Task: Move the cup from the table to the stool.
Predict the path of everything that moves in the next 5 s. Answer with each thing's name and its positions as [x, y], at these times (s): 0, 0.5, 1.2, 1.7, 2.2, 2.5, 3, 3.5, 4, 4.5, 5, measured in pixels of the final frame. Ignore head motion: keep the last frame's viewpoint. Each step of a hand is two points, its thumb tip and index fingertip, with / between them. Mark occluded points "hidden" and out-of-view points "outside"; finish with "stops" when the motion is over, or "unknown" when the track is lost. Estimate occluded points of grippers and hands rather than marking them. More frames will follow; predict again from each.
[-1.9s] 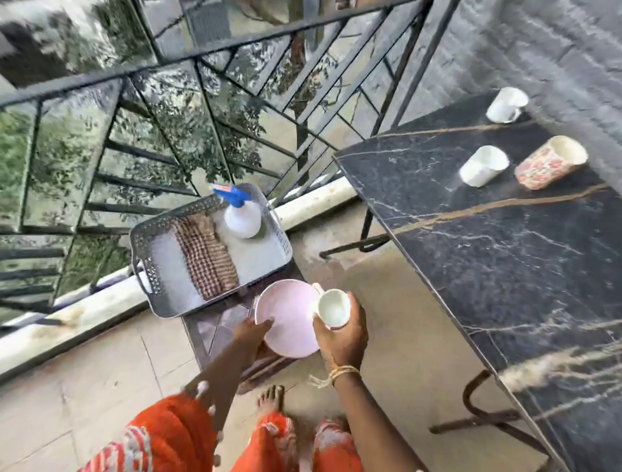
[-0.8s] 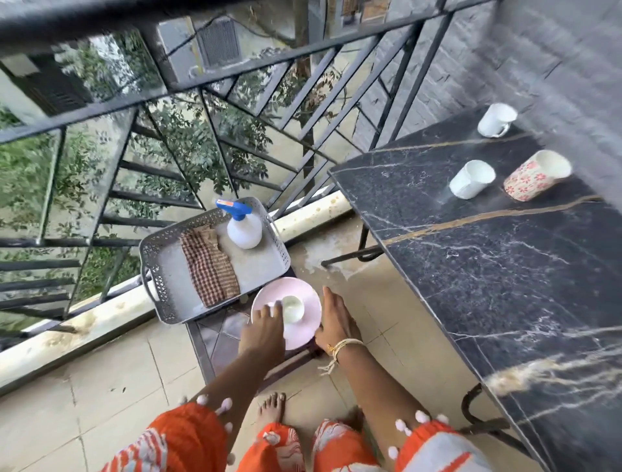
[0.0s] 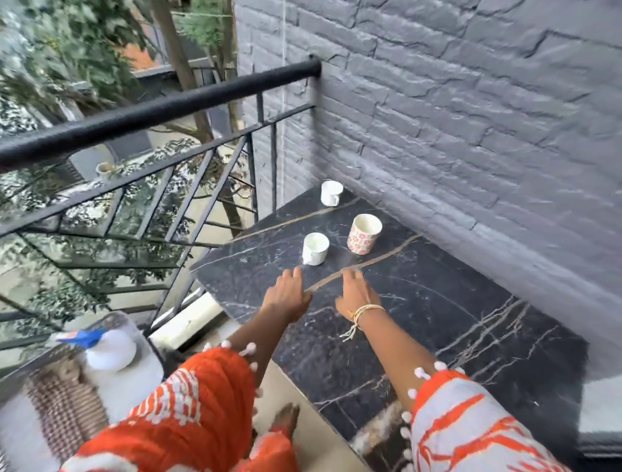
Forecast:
small white cup: [315, 248] [316, 245] [295, 278] [140, 428] outside outside outside stops
red floral mug: [364, 234] [365, 233] [337, 268] [202, 379] outside outside outside outside stops
left hand: [312, 288]/[299, 272] [326, 256]/[298, 235] [305, 295]/[284, 274] [166, 435]/[136, 420] outside outside outside/[80, 465] outside [208, 407]/[210, 376] [304, 306]/[302, 282] [301, 257]/[299, 248]
right hand: [340, 295]/[346, 270] [353, 240]/[387, 222] [323, 287]/[340, 258] [184, 418]/[202, 363] outside outside outside outside/[129, 467] [237, 419]/[250, 383] [336, 299]/[338, 292] [327, 224]/[338, 216]

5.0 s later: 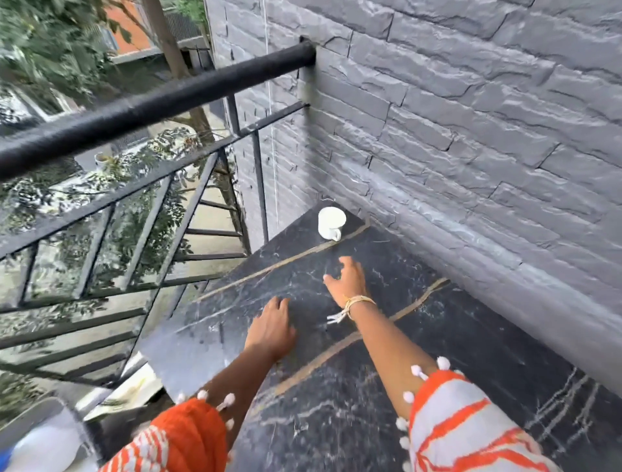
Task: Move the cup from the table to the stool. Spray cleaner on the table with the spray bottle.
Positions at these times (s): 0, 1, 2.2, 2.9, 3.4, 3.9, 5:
small white cup: [331, 223] [320, 290] outside outside outside outside hidden
white spray bottle with blue nozzle: [39, 451] [39, 451] [39, 451] [39, 451] [39, 451] [39, 451] outside
left hand: [289, 324]/[287, 307] [281, 342]/[275, 332] outside outside outside outside outside
right hand: [324, 276]/[339, 260] [312, 309]/[321, 277] outside outside outside outside outside

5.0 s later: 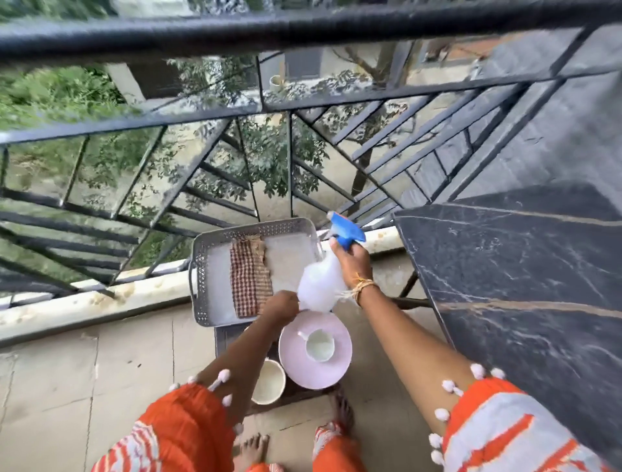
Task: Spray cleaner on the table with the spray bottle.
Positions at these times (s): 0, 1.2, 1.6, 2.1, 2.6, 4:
white spray bottle with blue nozzle: [326, 272] [599, 404] [579, 347] [539, 301] [614, 315] [610, 336]
left hand: [295, 308]/[300, 302] [519, 345]/[498, 335] [456, 293]/[444, 264] [458, 286]/[442, 244] [510, 298]/[493, 261] [490, 307]/[472, 279]
right hand: [335, 242]/[336, 251] outside/[602, 332] [556, 287]/[555, 290] [530, 232]/[526, 257] [602, 245]/[599, 259] [620, 267]/[613, 276]

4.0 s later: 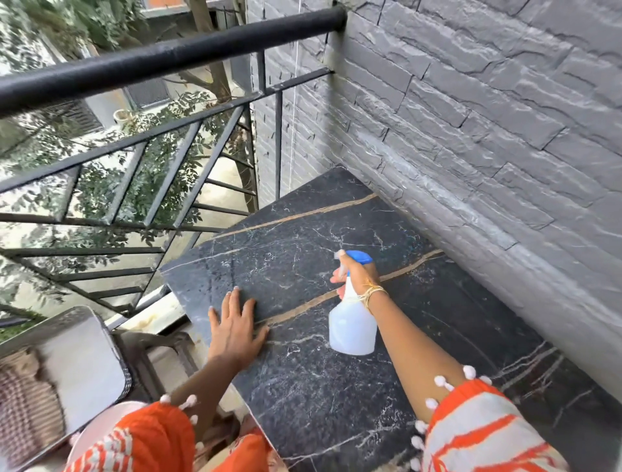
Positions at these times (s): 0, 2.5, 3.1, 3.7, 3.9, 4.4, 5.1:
white spray bottle with blue nozzle: [352, 312] [463, 345] [409, 366] [338, 411] [310, 416] [154, 399] [76, 377]
left hand: [265, 328]/[249, 306] [338, 346]/[263, 382] [338, 355]/[261, 379] [292, 431]/[260, 389] [260, 436]/[248, 407] [84, 464]/[88, 454] [29, 431]/[12, 437]
right hand: [338, 253]/[334, 263] [466, 286]/[461, 305] [397, 309]/[391, 314] [301, 359]/[304, 374] [272, 366]/[271, 374] [91, 374]/[114, 374] [37, 387]/[52, 373]

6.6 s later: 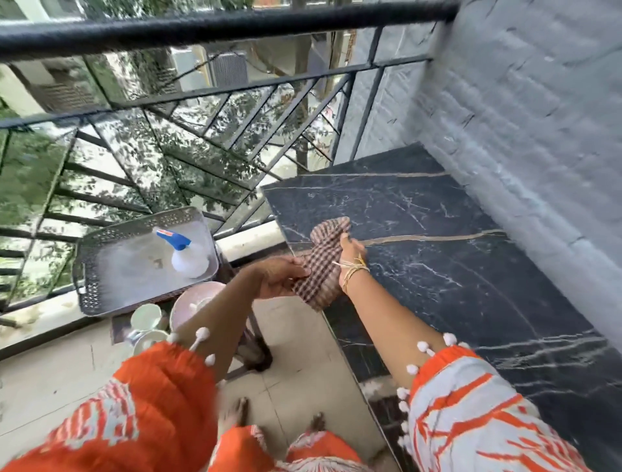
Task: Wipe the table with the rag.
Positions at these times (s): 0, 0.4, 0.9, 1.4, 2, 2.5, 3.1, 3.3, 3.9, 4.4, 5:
brown checkered rag: [322, 263] [354, 229] [349, 205] [329, 193] [290, 206] [397, 188] [422, 174] [404, 172] [427, 173] [443, 196] [379, 220]
left hand: [310, 275]/[316, 271] [309, 226]/[309, 225] [271, 192]/[264, 194] [263, 189]/[272, 194] [262, 194]/[269, 193] [333, 182]/[332, 168] [355, 183]/[346, 165] stops
right hand: [342, 234]/[336, 243] [361, 202]/[365, 203] [328, 198]/[335, 183] [320, 185]/[319, 169] [272, 208]/[268, 191] [380, 182]/[385, 169] [407, 169]/[408, 159] [387, 167]/[390, 154] [409, 165]/[415, 155] [431, 192]/[431, 181] [368, 228]/[359, 215]

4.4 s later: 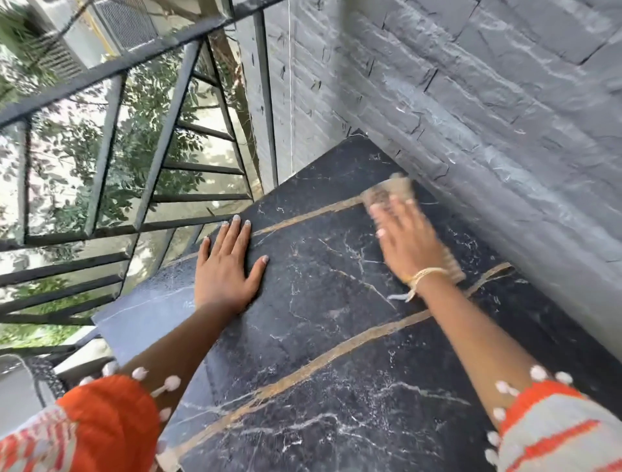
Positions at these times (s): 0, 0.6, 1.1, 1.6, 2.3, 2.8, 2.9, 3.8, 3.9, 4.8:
brown checkered rag: [410, 228] [315, 320] [406, 270] [253, 365] [248, 440] [492, 288] [495, 289] [450, 301] [391, 351] [490, 283]
left hand: [263, 256]/[245, 222] [260, 257]/[245, 223] [220, 292]/[223, 256] [149, 356]/[146, 321] [161, 351]/[168, 317] [320, 331]/[317, 298] stops
right hand: [391, 229]/[389, 206] [297, 347]/[278, 321] [374, 267]/[380, 237] [241, 388]/[221, 359] outside/[194, 468] [466, 287]/[460, 261] [469, 287]/[469, 260] [411, 313]/[406, 280] [363, 380]/[350, 343] [461, 278]/[463, 251]

